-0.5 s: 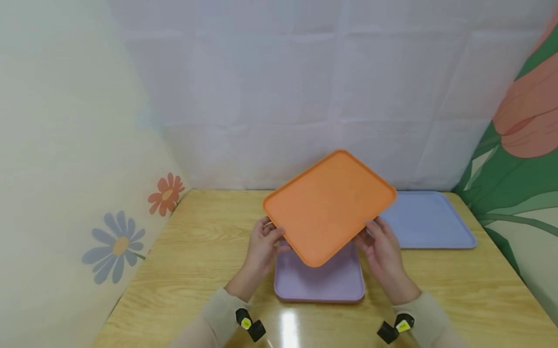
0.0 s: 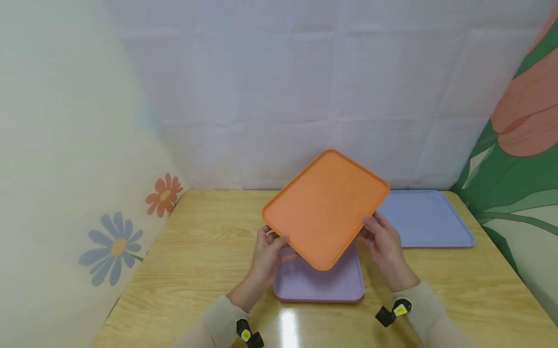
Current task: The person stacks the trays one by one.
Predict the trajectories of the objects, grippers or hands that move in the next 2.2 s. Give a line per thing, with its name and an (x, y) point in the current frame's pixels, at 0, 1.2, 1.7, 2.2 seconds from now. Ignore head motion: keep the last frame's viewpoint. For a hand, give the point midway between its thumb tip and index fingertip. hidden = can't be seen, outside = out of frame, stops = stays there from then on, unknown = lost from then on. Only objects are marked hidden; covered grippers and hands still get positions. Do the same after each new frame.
orange tray: (326, 209) (319, 243) stops
right hand: (348, 212) (337, 219) (336, 221) (333, 224)

